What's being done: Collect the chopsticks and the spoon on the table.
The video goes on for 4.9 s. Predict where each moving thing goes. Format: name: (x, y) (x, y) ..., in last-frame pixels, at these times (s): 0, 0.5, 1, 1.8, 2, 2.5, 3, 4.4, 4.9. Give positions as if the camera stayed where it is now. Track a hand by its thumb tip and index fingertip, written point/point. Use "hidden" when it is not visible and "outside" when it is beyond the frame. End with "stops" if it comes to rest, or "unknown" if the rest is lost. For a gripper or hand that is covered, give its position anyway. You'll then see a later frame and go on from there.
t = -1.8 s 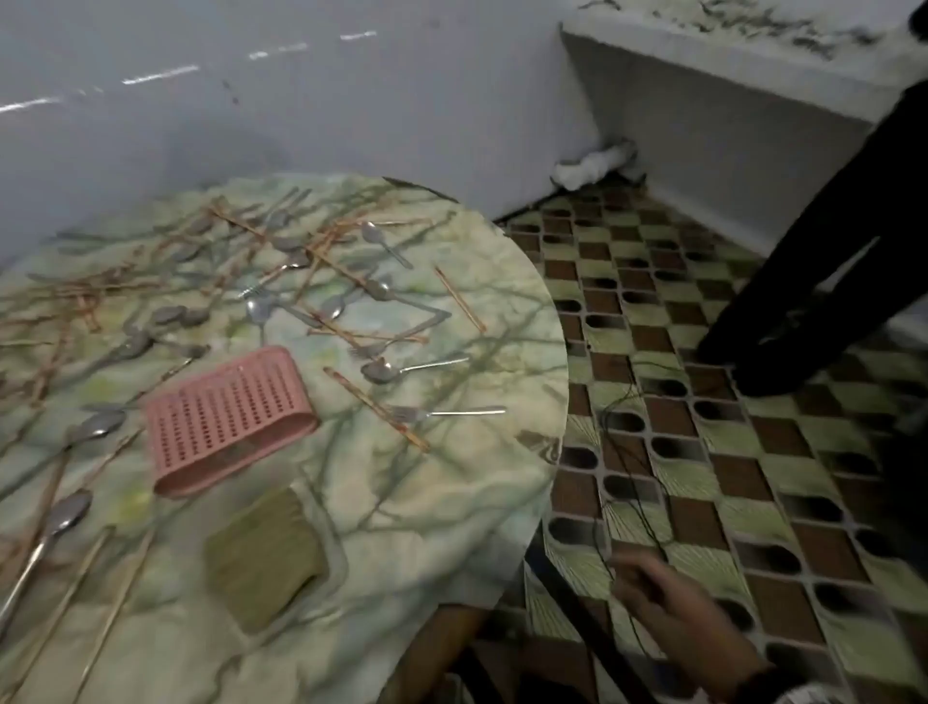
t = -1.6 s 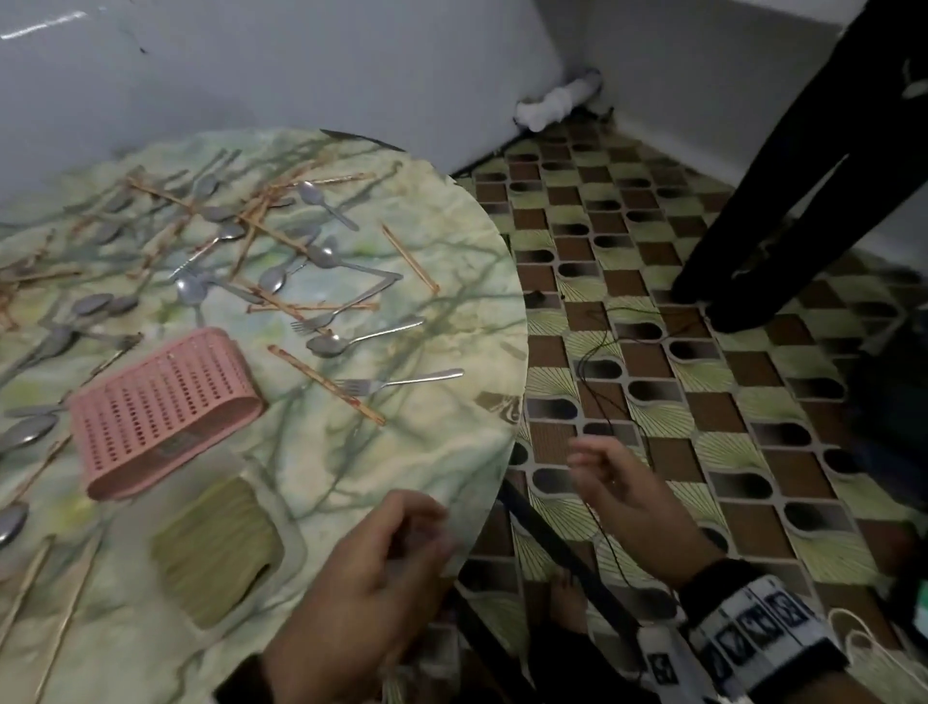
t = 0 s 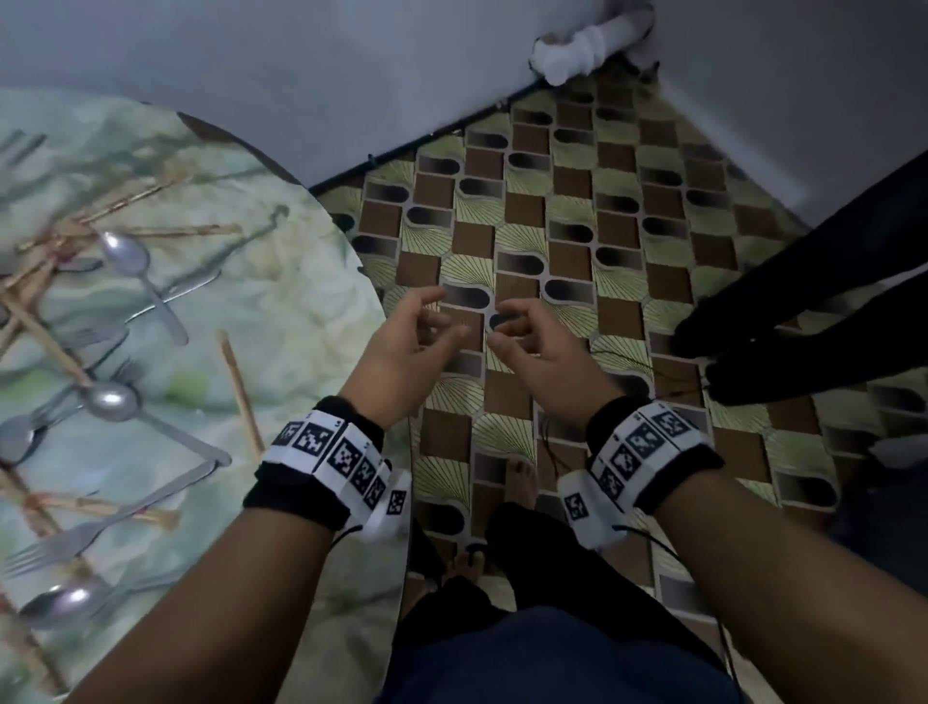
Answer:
left hand: (463, 326)/(445, 289) (462, 213)/(431, 190) (427, 128)/(397, 108) (307, 21)/(275, 29) (248, 29)/(213, 40) (104, 60)/(66, 87) (31, 89)/(2, 129) outside outside
right hand: (493, 333)/(496, 307) (494, 201)/(489, 189) (450, 121)/(444, 113) (331, 9)/(319, 17) (272, 15)/(258, 24) (107, 47)/(93, 60) (11, 73)/outside outside outside

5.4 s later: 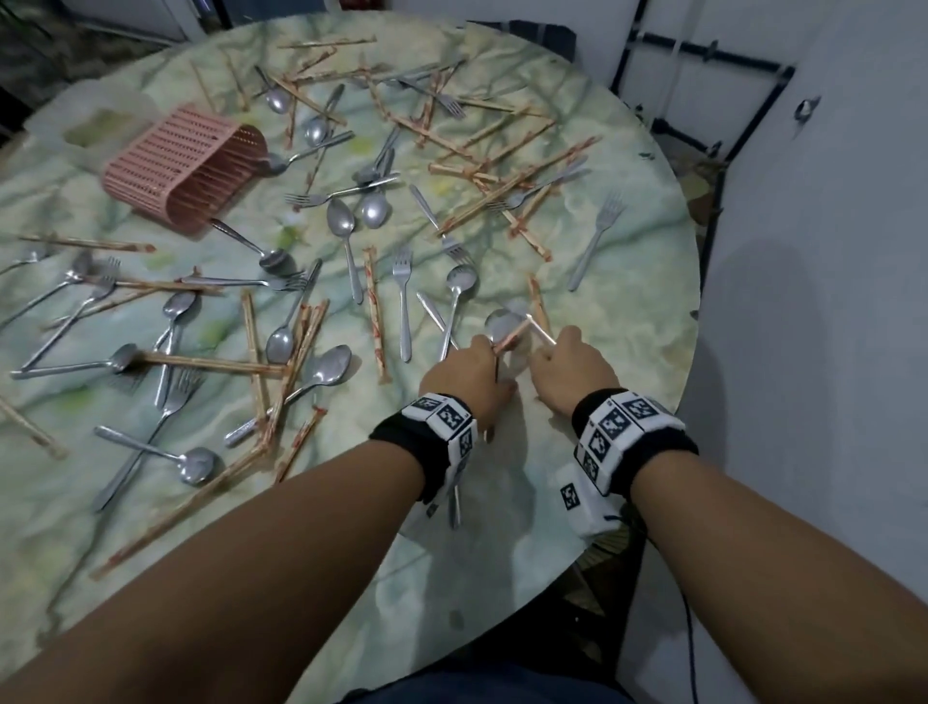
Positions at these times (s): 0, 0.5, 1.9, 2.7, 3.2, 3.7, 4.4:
bunch of spoons and chopsticks: (502, 337) (416, 324) (329, 330) (397, 286) (394, 294) (405, 303) (352, 311)
bunch of forks, spoons and chopsticks: (541, 331) (492, 308) (431, 302) (468, 269) (447, 304) (472, 328) (434, 290)
left hand: (506, 374)/(484, 365) (412, 365)/(404, 358) (335, 368)/(327, 355) (394, 330)/(387, 334) (397, 331)/(381, 340) (399, 353)/(386, 353) (357, 344)/(354, 360)
right hand: (542, 348)/(560, 350) (501, 349)/(491, 349) (421, 350)/(447, 321) (462, 299)/(465, 308) (466, 328)/(475, 326) (500, 346)/(502, 344) (431, 333)/(451, 322)

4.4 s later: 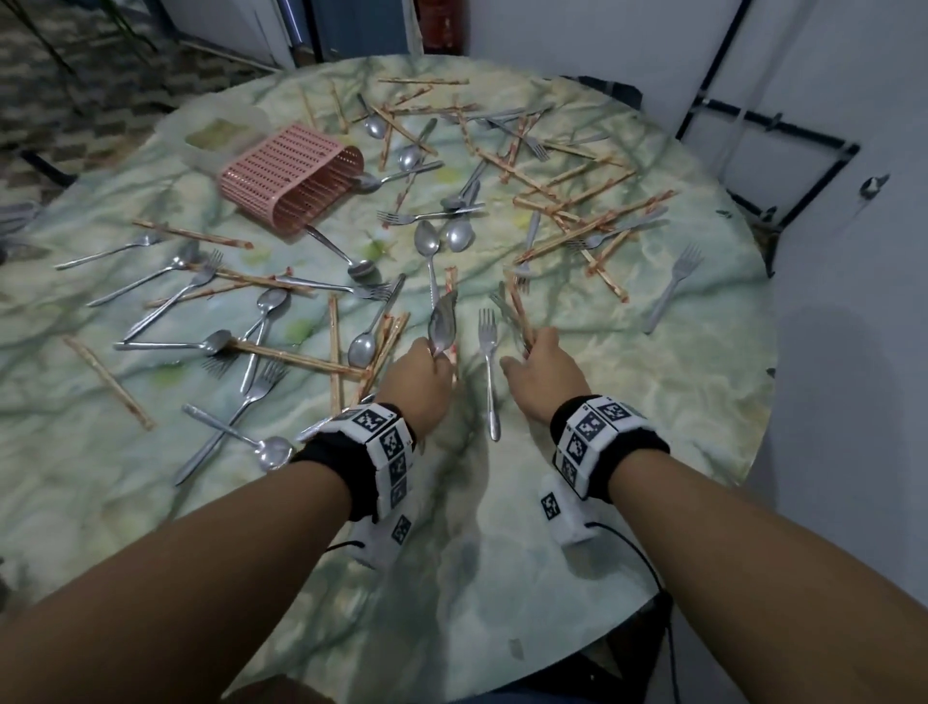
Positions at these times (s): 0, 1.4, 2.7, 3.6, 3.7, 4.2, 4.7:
bunch of spoons and chopsticks: (442, 327) (330, 365) (278, 312) (353, 318) (351, 311) (371, 326) (299, 309)
bunch of forks, spoons and chopsticks: (519, 316) (475, 332) (428, 322) (480, 307) (460, 312) (456, 313) (441, 323)
left hand: (443, 358)/(437, 373) (344, 387)/(342, 387) (283, 342)/(287, 340) (352, 342)/(355, 349) (342, 340)/(349, 336) (370, 362)/(359, 356) (316, 333)/(302, 344)
right hand: (512, 357)/(531, 349) (457, 361)/(476, 357) (419, 343)/(427, 349) (458, 321)/(464, 335) (452, 327)/(458, 339) (432, 342)/(461, 336) (422, 352)/(446, 347)

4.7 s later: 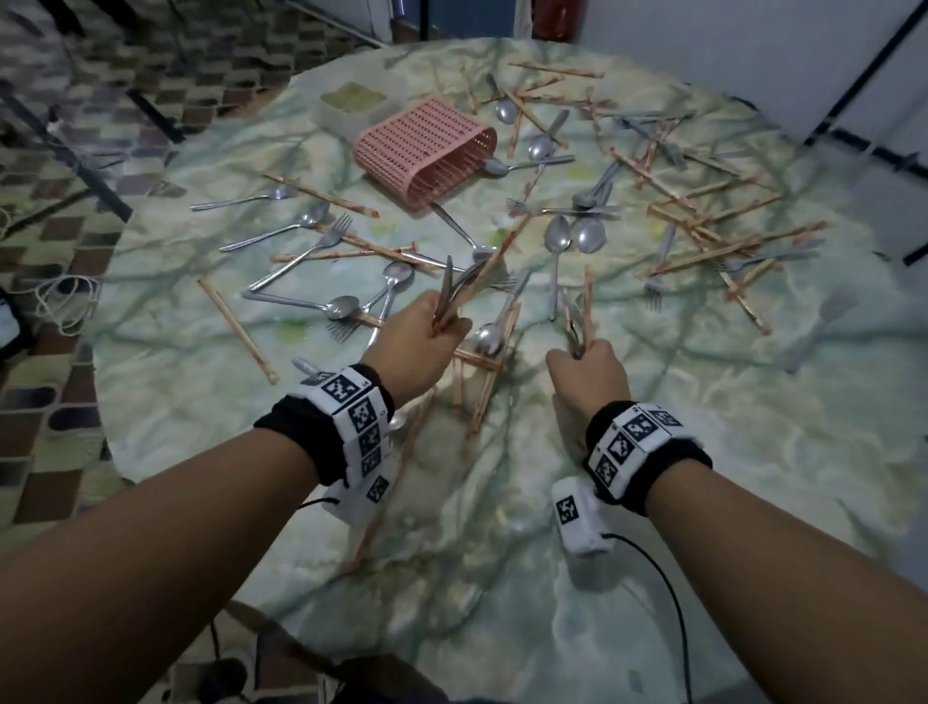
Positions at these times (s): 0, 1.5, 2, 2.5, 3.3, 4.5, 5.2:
bunch of spoons and chopsticks: (457, 290) (495, 340) (509, 297) (525, 335) (739, 313) (714, 312) (743, 361)
bunch of forks, spoons and chopsticks: (579, 327) (615, 346) (638, 351) (648, 350) (806, 394) (778, 355) (801, 386)
left hand: (469, 317)/(452, 326) (503, 372)/(486, 392) (487, 314)/(492, 310) (496, 319)/(501, 319) (748, 350)/(731, 360) (741, 340)/(740, 347) (779, 397)/(753, 390)
right hand: (556, 353)/(575, 351) (594, 369)/(600, 379) (622, 375)/(625, 376) (632, 376)/(634, 372) (797, 421)/(808, 423) (785, 377)/(823, 381) (811, 418)/(805, 417)

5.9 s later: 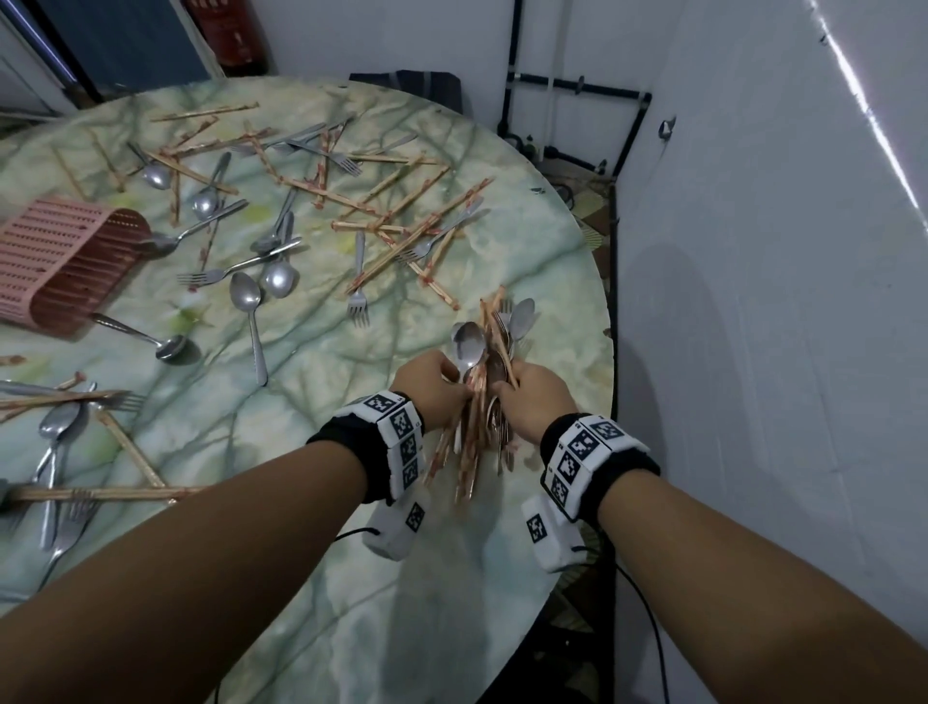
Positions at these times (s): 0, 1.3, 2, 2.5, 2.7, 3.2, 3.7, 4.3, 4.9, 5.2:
bunch of forks and spoons: hidden hidden (34, 564) (36, 560) (39, 570) outside outside outside outside outside
metal spoon: hidden hidden (54, 600) outside outside (5, 484) outside (48, 504) (38, 505) (21, 486)
left hand: (472, 385)/(457, 383) (133, 527)/(109, 505) (6, 651)/outside outside outside/(5, 610) outside outside outside outside outside
right hand: (496, 380)/(500, 387) (234, 505)/(254, 457) (64, 618)/(102, 566) outside outside outside/(12, 505) outside (27, 526)/(52, 501) (6, 517)/(39, 531) outside/(38, 483)

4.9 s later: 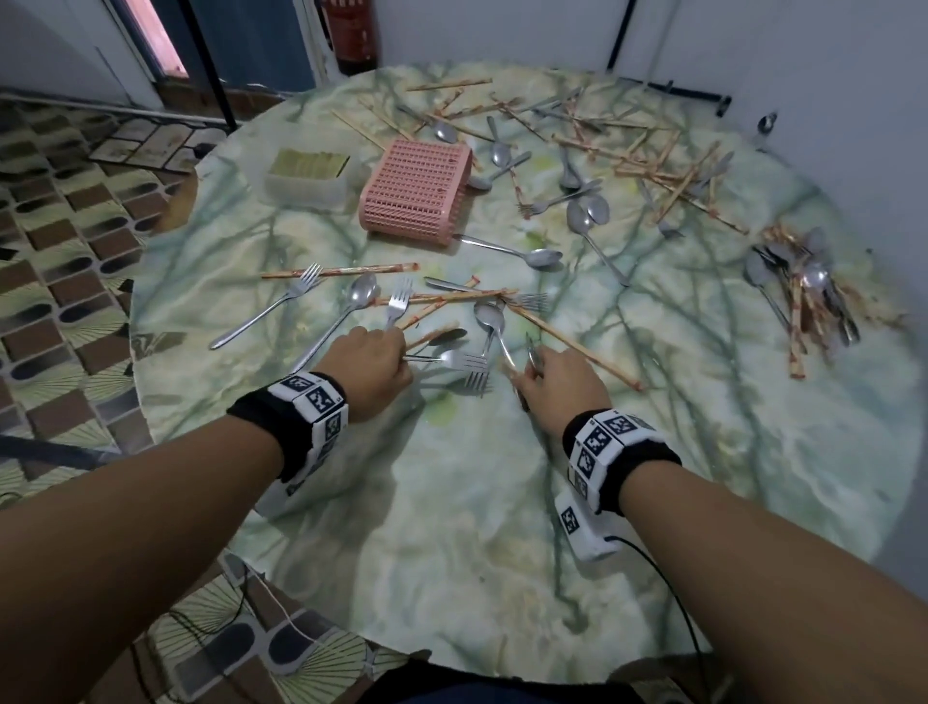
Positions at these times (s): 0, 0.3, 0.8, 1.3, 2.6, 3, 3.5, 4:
bunch of forks and spoons: (438, 353) (444, 322) (476, 269) (500, 301) (388, 316) (347, 295) (331, 278) (346, 301)
metal spoon: (534, 359) (560, 330) (558, 312) (566, 338) (470, 340) (465, 345) (451, 339) (420, 306)
left hand: (404, 359)/(391, 362) (411, 341)/(413, 301) (478, 299)/(463, 298) (504, 347)/(491, 344) (367, 351)/(358, 354) (334, 333)/(318, 333) (309, 311)/(308, 310) (347, 329)/(320, 325)
right hand: (509, 368)/(533, 380) (549, 325)/(563, 331) (549, 335)/(563, 322) (566, 364)/(576, 365) (476, 338)/(480, 346) (467, 364)/(471, 349) (463, 354)/(461, 342) (409, 308)/(427, 310)

